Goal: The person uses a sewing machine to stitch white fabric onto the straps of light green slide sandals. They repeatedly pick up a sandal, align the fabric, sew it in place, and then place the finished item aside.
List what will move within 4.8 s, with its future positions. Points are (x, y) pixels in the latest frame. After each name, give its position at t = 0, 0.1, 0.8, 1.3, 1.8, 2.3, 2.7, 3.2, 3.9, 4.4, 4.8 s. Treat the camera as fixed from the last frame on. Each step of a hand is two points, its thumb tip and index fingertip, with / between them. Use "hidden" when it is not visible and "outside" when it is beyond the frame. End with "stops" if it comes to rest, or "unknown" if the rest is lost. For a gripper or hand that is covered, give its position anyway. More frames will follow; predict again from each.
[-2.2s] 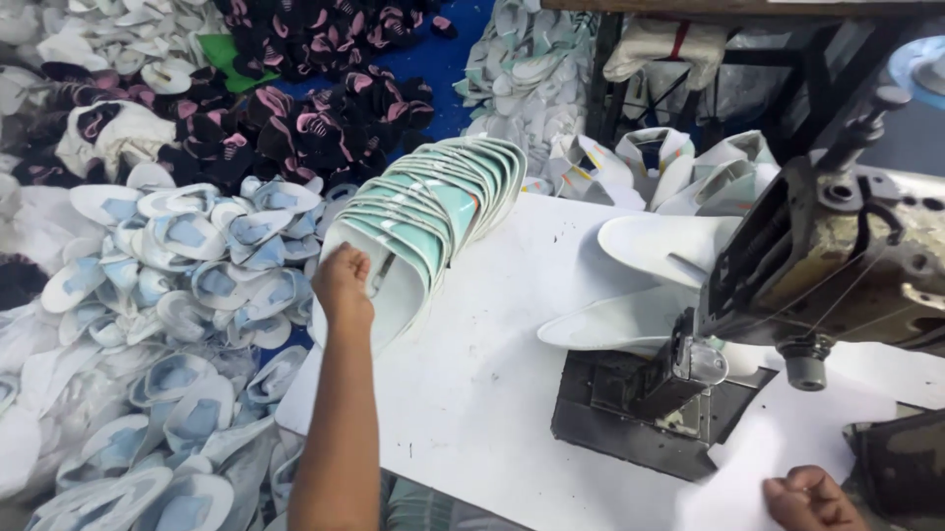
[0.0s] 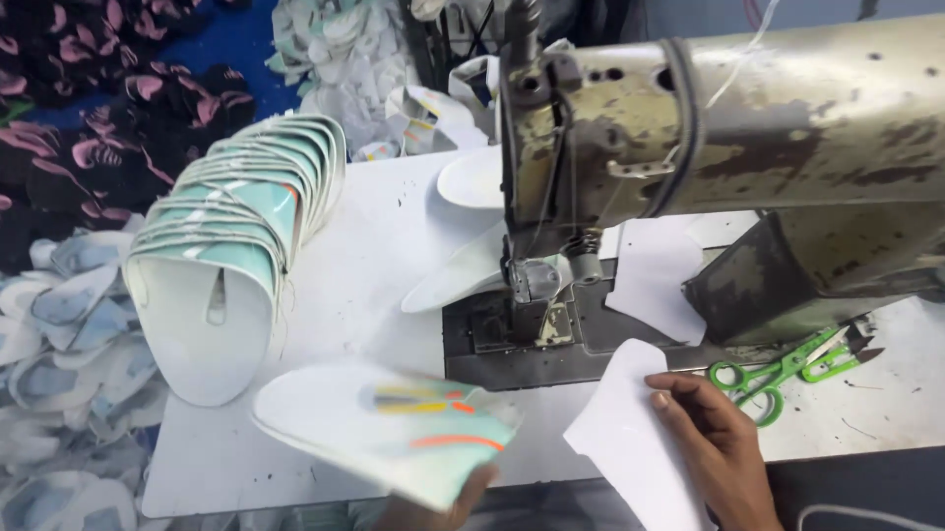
light green and white sandal upper: (391, 428) (416, 393) (424, 373) (416, 373) (420, 374) (423, 377) (421, 369) (429, 305) (474, 229) (479, 216) (456, 217)
white fabric piece: (635, 435) (631, 443) (564, 479) (516, 495) (516, 497) (519, 492) (518, 481) (510, 435) (459, 363) (450, 358) (468, 345)
left hand: (457, 478)/(444, 444) (463, 437)/(449, 409) (464, 433)/(455, 388) (482, 496)/(490, 463) (486, 502)/(495, 469) (475, 490)/(477, 439) (495, 470)/(489, 418) (484, 388)/(481, 366) (481, 297)/(483, 276) (473, 292)/(473, 266) (469, 297)/(474, 264)
right hand: (662, 401)/(652, 386) (657, 406)/(649, 391) (605, 479)/(593, 451) (547, 475)/(535, 439) (549, 473)/(538, 437) (546, 469)/(535, 432) (543, 458)/(532, 419) (528, 372)/(523, 358) (540, 306)/(532, 293) (505, 312)/(497, 337) (510, 295)/(498, 319)

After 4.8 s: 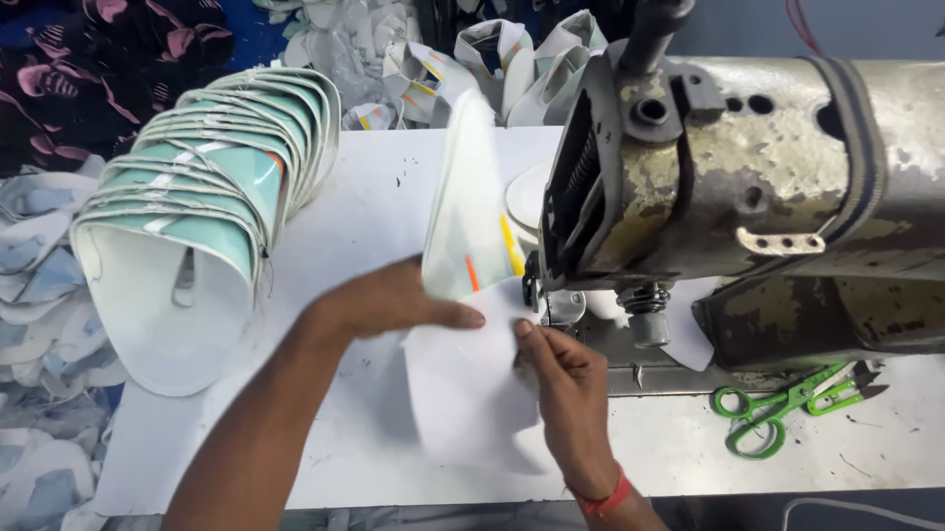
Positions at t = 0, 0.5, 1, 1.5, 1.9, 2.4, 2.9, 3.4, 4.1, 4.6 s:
light green and white sandal upper: (470, 229) (434, 288) (435, 295) (439, 298) (440, 258) (427, 247) (437, 341) (526, 407) (526, 424) (521, 427)
white fabric piece: (472, 381) (513, 398) (520, 404) (514, 398) (506, 374) (508, 372) (518, 354) (470, 316) (477, 319) (481, 321)
left hand: (479, 328)/(483, 282) (492, 341)/(487, 296) (505, 358)/(491, 311) (503, 358)/(486, 308) (497, 308)/(484, 261) (501, 328)/(444, 260) (560, 500)/(545, 388) (503, 378)/(482, 337) (492, 380)/(517, 327) (494, 390)/(525, 338)
right hand: (526, 328)/(509, 352) (555, 361)/(552, 395) (567, 367)/(563, 368) (566, 385)/(563, 370) (556, 349)/(547, 346) (560, 359)/(551, 382) (624, 510)/(546, 410) (575, 388)/(548, 377) (555, 405)/(538, 404) (548, 388)/(537, 406)

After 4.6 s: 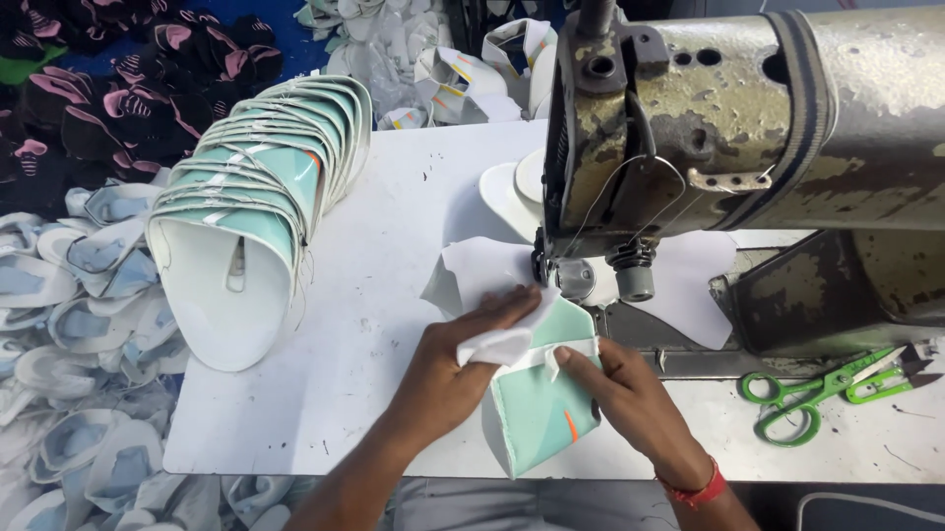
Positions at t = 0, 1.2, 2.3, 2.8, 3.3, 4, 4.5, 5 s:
light green and white sandal upper: (539, 386) (475, 308) (442, 306) (436, 300) (476, 364) (479, 363) (482, 363) (478, 324)
white fabric piece: (499, 288) (519, 273) (513, 286) (510, 267) (527, 317) (531, 302) (524, 280) (533, 291)
left hand: (510, 348)/(537, 298) (492, 343)/(561, 305) (535, 355)/(563, 329) (537, 343)/(563, 318) (580, 397)/(582, 344) (581, 386)/(578, 336) (567, 373)/(562, 311) (541, 360)/(566, 344)
right hand: (567, 353)/(558, 372) (533, 352)/(523, 343) (543, 376)/(538, 337) (531, 351)/(524, 324) (585, 377)/(566, 343) (628, 378)/(602, 322) (579, 364)/(567, 329) (565, 374)/(550, 353)

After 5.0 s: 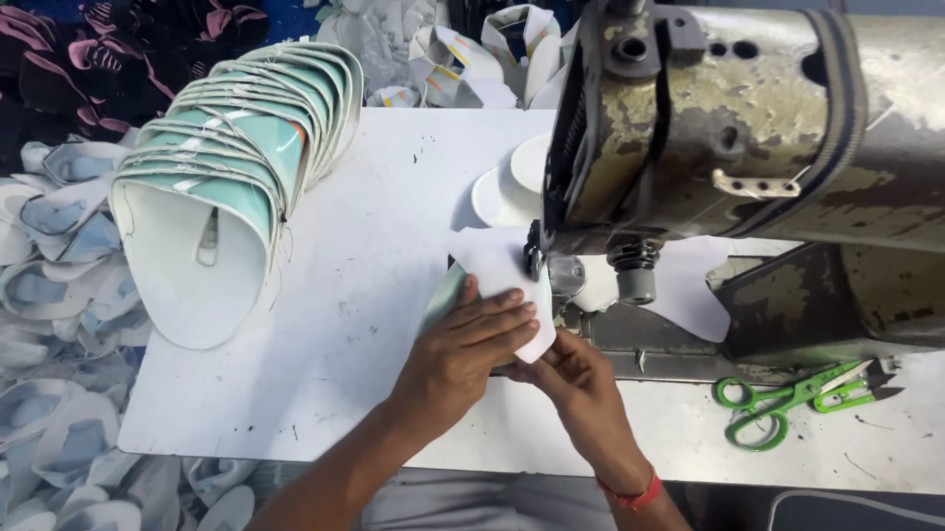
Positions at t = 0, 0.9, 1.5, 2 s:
light green and white sandal upper: (447, 302) (462, 340) (440, 323) (486, 369)
white fabric piece: (505, 273) (515, 284) (510, 248) (480, 259)
left hand: (507, 342)/(533, 327) (484, 304)/(466, 262) (477, 247)/(487, 248) (458, 290)/(476, 285)
right hand: (530, 358)/(518, 337) (541, 341)/(516, 345) (535, 298)/(506, 313) (546, 313)/(525, 327)

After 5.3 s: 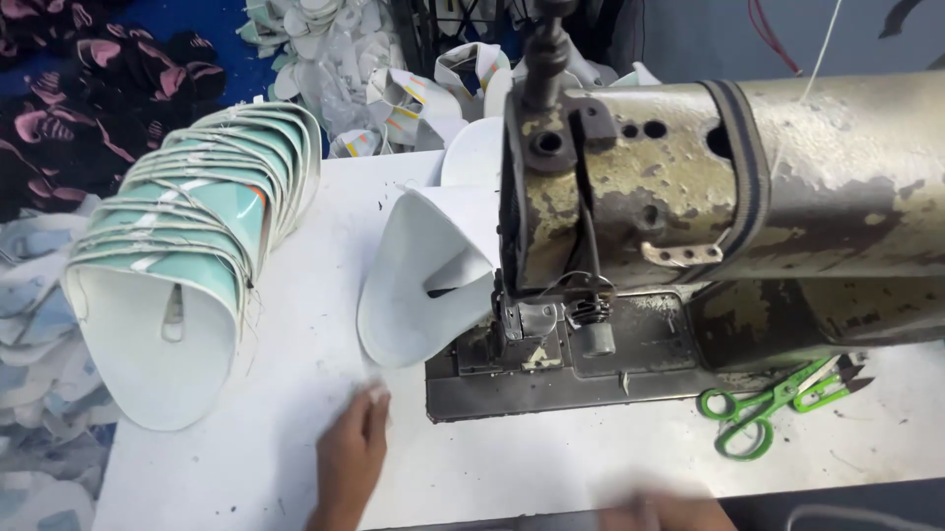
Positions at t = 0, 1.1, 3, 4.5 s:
light green and white sandal upper: (155, 336) (155, 336) (233, 423) (376, 395)
white fabric piece: hidden (604, 328) (582, 432) outside
left hand: (385, 402)/(381, 390) (480, 444)/(478, 439) (224, 453)/(193, 400) (419, 527)/(441, 475)
right hand: (635, 482)/(632, 476) (611, 320)/(640, 304) (617, 463)/(612, 458) outside/(500, 498)

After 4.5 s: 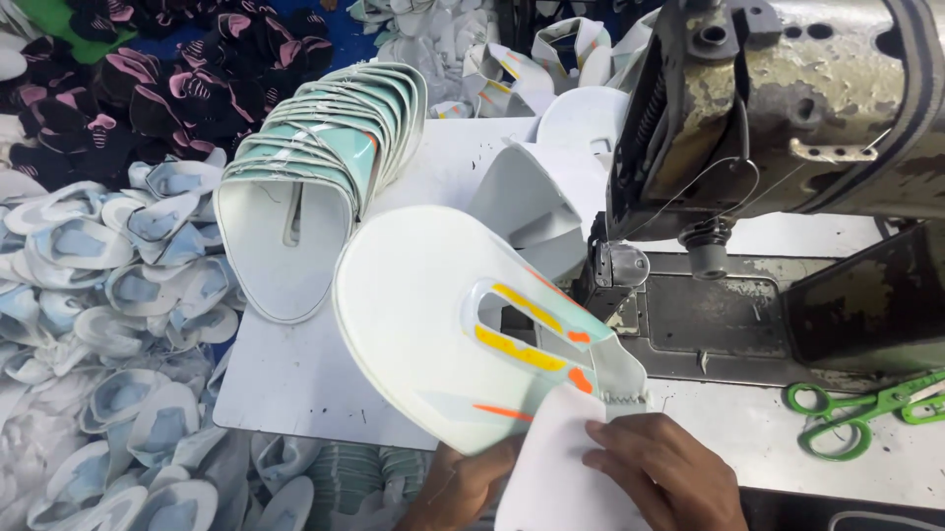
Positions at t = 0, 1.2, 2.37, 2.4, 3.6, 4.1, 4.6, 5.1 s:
light green and white sandal upper: (472, 332) (464, 333) (539, 178) (539, 178) (496, 218) (500, 237) (513, 211) (509, 212)
white fabric piece: (561, 469) (559, 460) (509, 313) (506, 316) (564, 333) (586, 344) (572, 324) (565, 317)
left hand: (511, 448)/(531, 410) (527, 433)/(521, 390) (542, 258)/(545, 230) (541, 258)/(541, 231) (550, 289)/(551, 255) (558, 273)/(554, 242) (557, 238)/(560, 218) (556, 235)/(542, 225)
right hand: (594, 464)/(596, 427) (574, 428)/(579, 406) (607, 282)/(595, 283) (606, 284)/(593, 290) (597, 275)/(584, 302) (620, 311)/(615, 324) (607, 280)/(602, 298) (604, 277)/(596, 302)

